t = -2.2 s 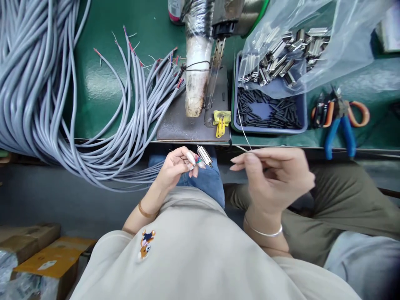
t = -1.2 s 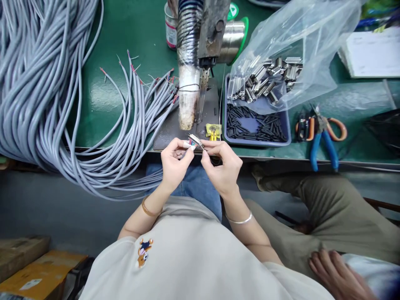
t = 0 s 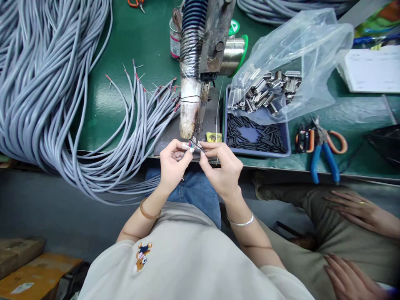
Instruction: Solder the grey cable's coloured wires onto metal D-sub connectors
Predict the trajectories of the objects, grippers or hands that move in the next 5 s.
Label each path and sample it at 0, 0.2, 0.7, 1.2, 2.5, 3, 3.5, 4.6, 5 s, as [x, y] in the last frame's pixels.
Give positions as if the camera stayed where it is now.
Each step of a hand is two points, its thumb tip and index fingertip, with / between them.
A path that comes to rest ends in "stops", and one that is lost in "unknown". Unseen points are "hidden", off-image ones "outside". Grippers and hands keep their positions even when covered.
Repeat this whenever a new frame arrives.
grey cable with metal D-sub connector: [194, 146] [194, 145] [194, 146] [204, 160] [206, 169] [203, 162] [199, 158] [195, 145] [194, 146]
thin silver solder wire: [217, 123] [216, 123] [217, 123] [214, 127] [214, 134] [218, 136] [216, 136] [216, 124] [214, 126]
left hand: [199, 147]/[188, 152] [196, 147]/[187, 152] [196, 148]/[187, 151] [205, 167]/[195, 165] [206, 178]/[201, 177] [205, 167]/[197, 166] [199, 160]/[189, 161] [197, 146]/[187, 150] [196, 147]/[188, 151]
right hand: [202, 154]/[203, 160] [201, 152]/[202, 157] [199, 153]/[201, 160] [207, 157]/[212, 160] [212, 167]/[217, 170] [204, 167]/[206, 170] [221, 167]/[222, 165] [203, 152]/[203, 159] [202, 157]/[202, 163]

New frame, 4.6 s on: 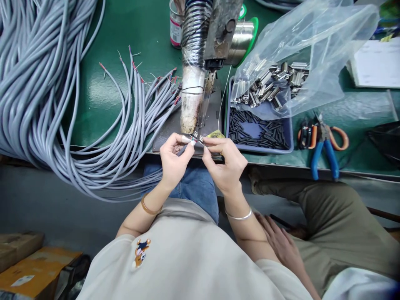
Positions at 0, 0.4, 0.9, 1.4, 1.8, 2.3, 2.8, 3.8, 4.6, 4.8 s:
grey cable with metal D-sub connector: [196, 140] [195, 142] [196, 143] [195, 139] [195, 142] [208, 158] [226, 161] [219, 165] [209, 175] [209, 178]
thin silver solder wire: [219, 118] [217, 120] [216, 120] [214, 116] [213, 118] [226, 127] [245, 135] [279, 149] [222, 130] [216, 128]
left hand: [198, 142]/[188, 145] [197, 143]/[188, 147] [194, 147]/[192, 148] [192, 144]/[193, 147] [193, 147]/[194, 150] [202, 168]/[200, 157] [206, 173]/[211, 168] [207, 181]/[205, 179] [209, 171]/[201, 171] [209, 174]/[201, 173]
right hand: [205, 148]/[204, 155] [203, 153]/[203, 160] [205, 150]/[206, 157] [203, 146]/[202, 152] [202, 150]/[202, 157] [218, 159]/[222, 163] [234, 159]/[239, 165] [300, 160]/[280, 160] [221, 163]/[218, 166] [212, 159]/[212, 164]

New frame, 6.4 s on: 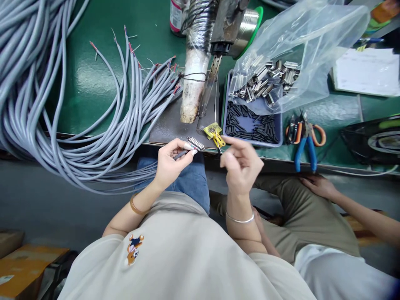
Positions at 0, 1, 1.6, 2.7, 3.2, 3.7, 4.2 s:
grey cable with metal D-sub connector: [195, 144] [194, 136] [194, 135] [194, 130] [195, 128] [194, 131] [194, 135]
thin silver solder wire: [216, 127] [212, 118] [213, 117] [210, 110] [207, 108] [210, 110] [218, 118]
left hand: [198, 152]/[190, 152] [200, 142]/[191, 142] [198, 140]/[188, 141] [198, 132]/[188, 134] [196, 131]/[188, 132] [198, 135]/[189, 137] [199, 138]/[188, 139]
right hand: [223, 150]/[222, 139] [206, 142]/[204, 146] [205, 141]/[202, 145] [203, 136]/[203, 139] [202, 135]/[202, 137] [203, 138]/[202, 142] [217, 144]/[219, 140]

